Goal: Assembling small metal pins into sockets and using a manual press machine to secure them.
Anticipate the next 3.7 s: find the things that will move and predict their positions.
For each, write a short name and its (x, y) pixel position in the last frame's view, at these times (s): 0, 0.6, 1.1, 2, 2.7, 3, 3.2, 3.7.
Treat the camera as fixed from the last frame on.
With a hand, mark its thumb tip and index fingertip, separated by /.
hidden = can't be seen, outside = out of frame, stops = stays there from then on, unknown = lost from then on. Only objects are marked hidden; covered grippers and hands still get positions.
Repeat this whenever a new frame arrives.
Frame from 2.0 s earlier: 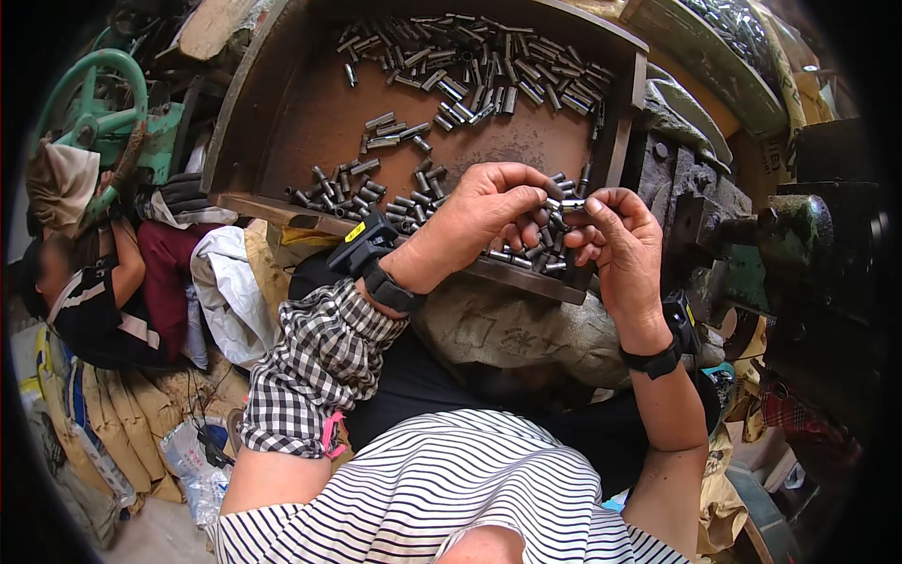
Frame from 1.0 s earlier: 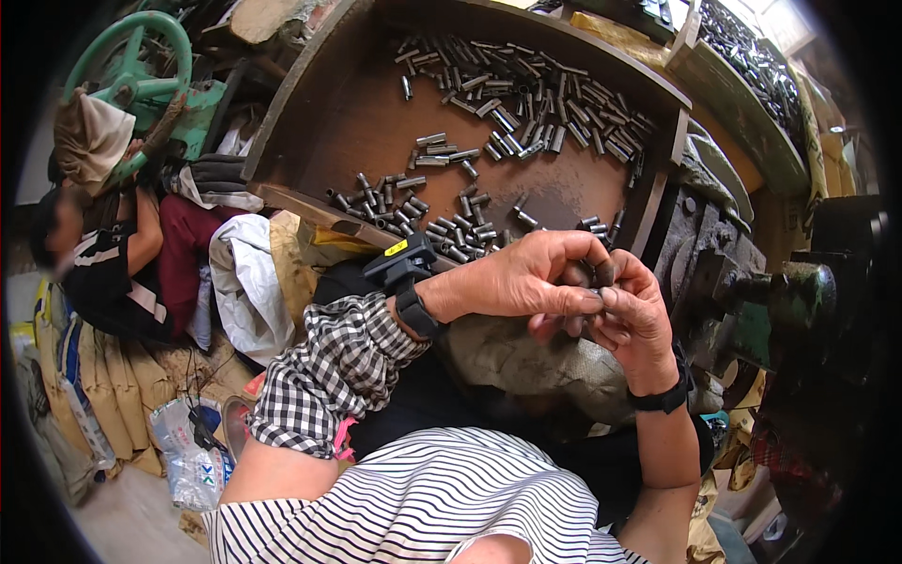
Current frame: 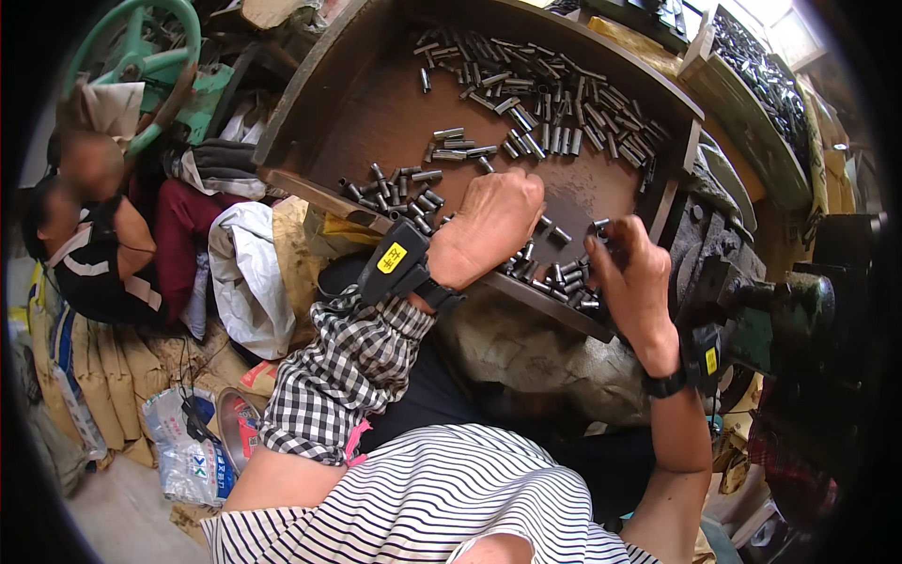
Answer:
small metal socket: (559, 195) (572, 216) (588, 223) (594, 231) (591, 232) (591, 237) (593, 256) (576, 219)
small metal socket: (599, 227) (610, 264) (623, 265) (624, 260) (619, 260) (615, 265) (616, 279) (587, 241)
left hand: (539, 211)/(526, 200) (580, 228)/(567, 218) (604, 238)/(601, 239) (611, 245)/(612, 250) (603, 246)/(605, 245) (607, 255)/(605, 258) (614, 277)/(610, 275) (574, 227)/(578, 224)
right hand: (593, 244)/(610, 234) (617, 277)/(617, 257) (641, 263)/(632, 260) (638, 266)/(635, 260) (638, 263)/(633, 257) (633, 265)/(630, 259) (630, 273)/(627, 266) (703, 482)/(742, 444)

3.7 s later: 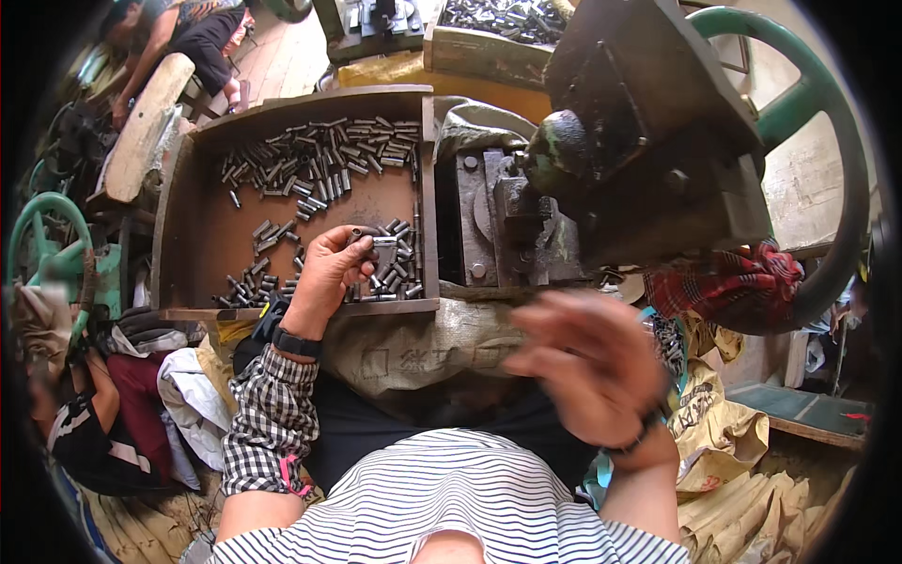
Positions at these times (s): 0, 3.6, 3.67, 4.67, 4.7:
left hand: (366, 239)/(372, 235) (356, 266)/(357, 250) (362, 263)/(364, 250) (378, 266)/(364, 256) (374, 263)/(361, 255)
right hand: (550, 353)/(565, 294) (634, 349)/(638, 331) (495, 310)/(488, 290) (392, 223)/(391, 211) (393, 221)/(393, 210)

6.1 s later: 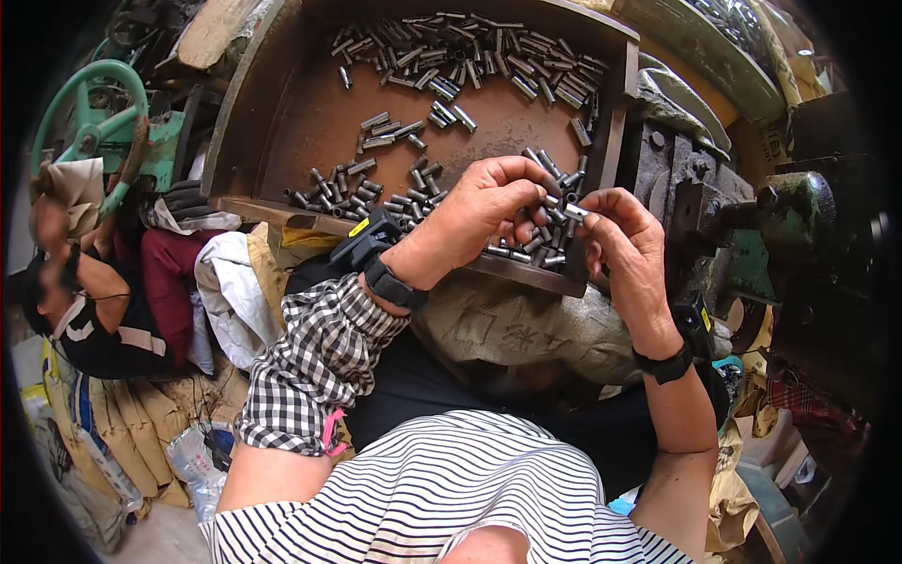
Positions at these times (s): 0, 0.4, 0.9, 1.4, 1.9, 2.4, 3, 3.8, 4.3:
small metal socket: (576, 213) (573, 211) (581, 215) (580, 226) (503, 172) (504, 171) (505, 170) (524, 183) hidden
small metal socket: hidden hidden hidden hidden hidden (547, 169) (569, 219) (568, 206) (570, 207)
left hand: (539, 188)/(554, 189) (546, 193)/(556, 195) (556, 199)/(562, 197) (567, 220)/(569, 206) (507, 190)/(516, 168) (475, 200)/(456, 188) (519, 184)/(517, 179) (543, 195)/(546, 194) (534, 228)/(563, 193)
right hand: (589, 218)/(583, 209) (595, 205)/(584, 209) (603, 202)/(596, 209) (600, 214)/(596, 219) (559, 174)/(568, 184) (555, 174)/(563, 161) (583, 209)/(577, 199) (592, 200)/(586, 204) (574, 208)/(572, 216)

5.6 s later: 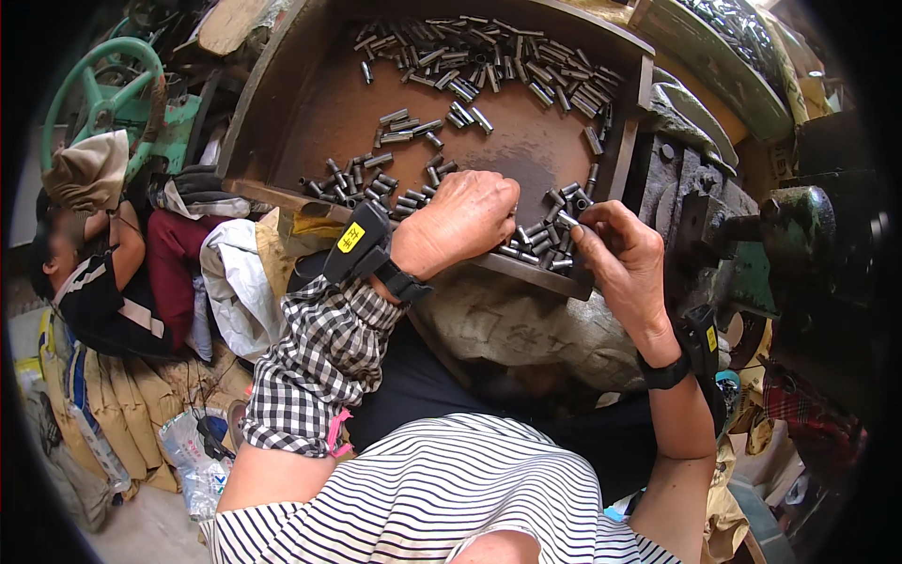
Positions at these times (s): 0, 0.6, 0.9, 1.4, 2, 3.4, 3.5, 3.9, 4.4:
small metal socket: hidden (532, 174) (532, 173) (533, 176) (532, 179) (554, 205) (547, 202) (510, 196) (615, 209)
small metal socket: hidden (547, 183) (550, 181) (549, 182) (551, 182) (574, 211) (567, 209) (523, 204) (633, 215)
small metal socket: (568, 221) (575, 220) (580, 218) (582, 217) (587, 218) (584, 236) (584, 234) (561, 226) (657, 239)
small metal pin: hidden (554, 209) (560, 206) (564, 206) (569, 206) hidden hidden (547, 222) (644, 235)
left hand: (505, 214)/(496, 204) (544, 194)/(555, 193) (549, 187)/(559, 190) (553, 188)/(559, 194) (560, 199)/(565, 194) (579, 236)/(576, 229) (573, 229)/(572, 222) (542, 221)/(541, 215) (642, 235)/(640, 225)
right hand: (579, 233)/(589, 228) (592, 223)/(589, 224) (600, 218)/(594, 220) (604, 215)/(599, 219) (609, 217)/(603, 216) (598, 229)/(597, 228) (596, 230)/(594, 226) (749, 500)/(778, 485) (817, 423)/(831, 417)

